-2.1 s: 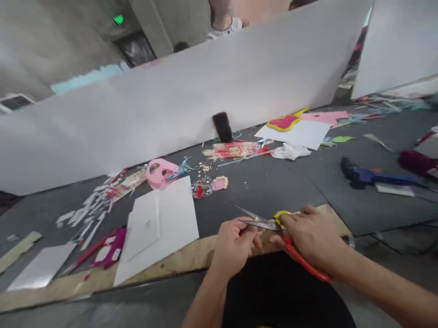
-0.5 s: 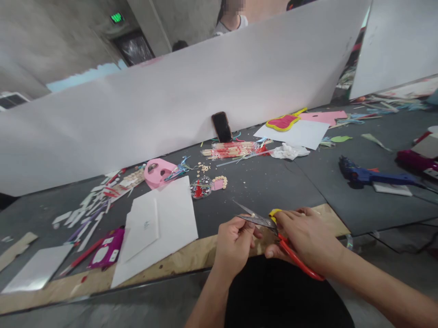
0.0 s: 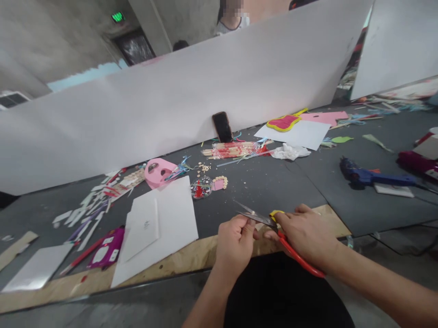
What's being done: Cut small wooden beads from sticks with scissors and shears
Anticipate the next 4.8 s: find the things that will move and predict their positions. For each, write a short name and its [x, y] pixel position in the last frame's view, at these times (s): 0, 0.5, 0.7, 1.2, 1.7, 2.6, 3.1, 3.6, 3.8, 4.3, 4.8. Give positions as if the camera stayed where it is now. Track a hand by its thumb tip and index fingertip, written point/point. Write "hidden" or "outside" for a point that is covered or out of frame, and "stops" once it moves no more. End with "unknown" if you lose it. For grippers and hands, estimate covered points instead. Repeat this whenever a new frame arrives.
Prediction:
scissors with red and yellow handles: [275, 226] [276, 223] [275, 219] [261, 200] [255, 195] [219, 208] [214, 215] [221, 213] [225, 208] [250, 203] [257, 205]
short wooden stick: [251, 215] [251, 210] [249, 209] [237, 194] [235, 191] [199, 203] [195, 210] [201, 205] [204, 201] [225, 191] [229, 182]
left hand: [252, 218]/[259, 236] [252, 212]/[258, 221] [256, 214]/[255, 211] [279, 206]/[266, 185] [261, 192]/[263, 189] [223, 197]/[227, 200] [219, 206]/[222, 206] [224, 203]/[228, 201] [228, 196]/[232, 196] [247, 186]/[253, 188] [233, 189]/[231, 183]
right hand: [267, 227]/[280, 229] [267, 223]/[280, 228] [267, 221]/[276, 222] [264, 205]/[258, 205] [267, 212]/[255, 197] [286, 155]/[286, 151] [290, 145]/[292, 145] [306, 147]/[309, 134] [290, 187]/[286, 174] [259, 225]/[256, 189] [259, 217]/[255, 199]

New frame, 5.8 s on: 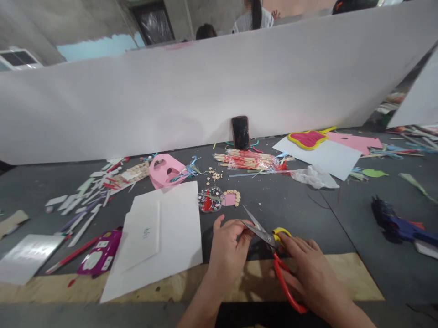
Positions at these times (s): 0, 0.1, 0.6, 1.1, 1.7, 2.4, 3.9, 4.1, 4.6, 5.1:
scissors with red and yellow handles: [275, 245] [275, 245] [275, 246] [276, 246] [276, 249] [279, 249] [279, 249] [279, 249] [281, 252] [279, 248]
short wooden stick: [246, 227] [247, 227] [248, 226] [249, 230] [250, 229] [252, 229] [249, 234] [249, 236] [255, 234] [252, 233]
left hand: [250, 227]/[259, 233] [250, 228]/[259, 235] [250, 227]/[257, 236] [252, 230]/[260, 237] [250, 230]/[257, 243] [256, 231]/[259, 235] [252, 234]/[260, 244] [252, 237]/[260, 251] [257, 236]/[263, 253] [253, 232]/[258, 248]
right hand: [271, 264]/[272, 238] [273, 263]/[273, 238] [271, 262]/[273, 245] [271, 269]/[274, 243] [271, 257]/[278, 256] [275, 259]/[279, 250] [276, 263]/[280, 248] [276, 268]/[279, 247] [277, 257]/[284, 256] [273, 260]/[279, 248]

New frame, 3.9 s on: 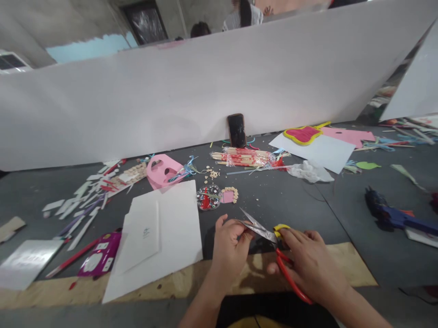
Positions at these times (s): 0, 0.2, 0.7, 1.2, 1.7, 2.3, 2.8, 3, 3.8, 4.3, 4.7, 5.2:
scissors with red and yellow handles: [276, 241] [277, 243] [279, 245] [276, 242] [279, 245] [279, 245] [281, 242] [280, 240] [278, 237] [280, 240] [294, 210] [305, 204]
short wooden stick: [247, 229] [247, 230] [252, 228] [250, 228] [254, 226] [254, 223] [251, 217] [251, 214] [253, 217] [252, 218] [245, 222] [237, 225]
left hand: [250, 228]/[258, 238] [250, 231]/[258, 244] [255, 230]/[260, 246] [251, 226]/[256, 241] [253, 226]/[258, 247] [252, 225]/[258, 239] [250, 217]/[256, 228] [249, 217]/[256, 227] [252, 218]/[256, 236] [253, 219]/[258, 241] [246, 222]/[250, 233] [237, 225]/[242, 231]
right hand: [274, 255]/[278, 241] [274, 260]/[277, 240] [275, 250]/[281, 249] [271, 253]/[276, 241] [274, 248]/[281, 251] [272, 248]/[282, 260] [270, 238]/[288, 261] [269, 243]/[279, 246] [269, 238]/[280, 241] [268, 237]/[283, 258] [287, 214]/[302, 218] [304, 189]/[303, 186]

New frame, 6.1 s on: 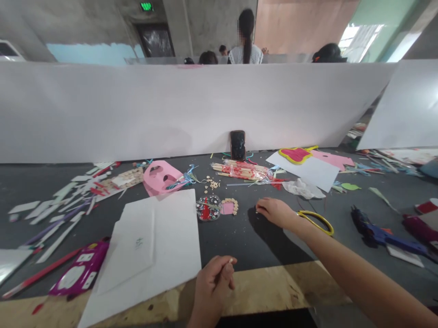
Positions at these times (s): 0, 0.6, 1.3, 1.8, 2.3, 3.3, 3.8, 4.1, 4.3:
scissors with red and yellow handles: [307, 219] [307, 219] [301, 222] [324, 267] [301, 298] [299, 306] stops
short wooden stick: [231, 261] [231, 258] [232, 257] [255, 255] [261, 262] [261, 268] [260, 270] [259, 271] [257, 274]
left hand: [231, 260]/[237, 263] [230, 261]/[237, 261] [232, 262]/[235, 256] [258, 259]/[256, 253] [264, 264]/[267, 266] [263, 269]/[266, 281] [263, 271]/[266, 278] [261, 272]/[264, 278] [260, 273]/[263, 286]
right hand: [256, 213]/[255, 207] [268, 211]/[269, 210] [301, 222]/[299, 216] [306, 276]/[300, 236] outside/[286, 270] [290, 324]/[281, 276] [290, 310]/[279, 274] [288, 318]/[279, 275] [289, 325]/[280, 274]

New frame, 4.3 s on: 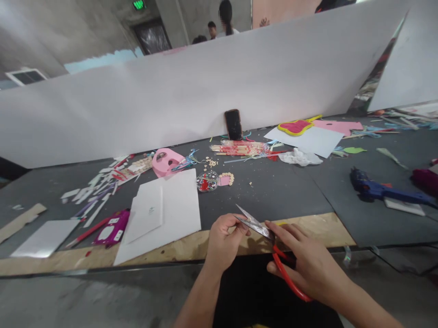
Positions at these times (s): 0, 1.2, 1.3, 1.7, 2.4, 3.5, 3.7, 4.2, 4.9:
left hand: [246, 220]/[249, 230] [246, 222]/[252, 232] [245, 222]/[251, 233] [249, 223]/[251, 237] [244, 220]/[251, 232] [246, 221]/[254, 234] [248, 223]/[255, 237] [250, 224]/[255, 234] [251, 226]/[257, 240]
right hand: [272, 259]/[265, 223] [267, 257]/[278, 238] [266, 257]/[277, 238] [269, 249]/[278, 240] [267, 247]/[277, 237] [267, 246]/[277, 236] [267, 252]/[278, 238] [270, 239]/[280, 240] [265, 248]/[276, 238]

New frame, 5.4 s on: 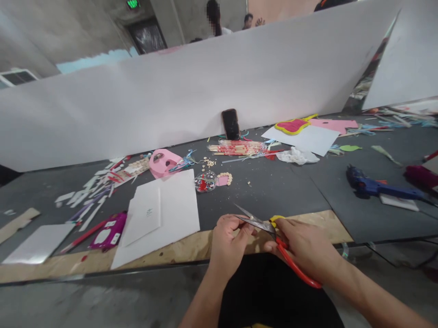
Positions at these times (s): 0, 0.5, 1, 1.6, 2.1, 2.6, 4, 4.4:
scissors with red and yellow handles: [273, 231] [275, 233] [275, 232] [275, 233] [277, 240] [275, 234] [277, 234] [279, 239]
short wooden stick: [248, 221] [248, 225] [250, 220] [253, 218] [251, 230] [253, 218] stops
left hand: [249, 223]/[255, 231] [250, 224]/[257, 241] [249, 220]/[256, 239] [248, 220]/[255, 229] [260, 232]/[259, 244] [247, 220]/[253, 230] [247, 224]/[258, 235] [250, 222]/[259, 236]
right hand: [266, 239]/[278, 236] [267, 243]/[279, 237] [267, 247]/[281, 240] [263, 251]/[279, 240] [268, 246]/[284, 246] [264, 245]/[281, 242] [267, 242]/[282, 239] [270, 243]/[288, 252]

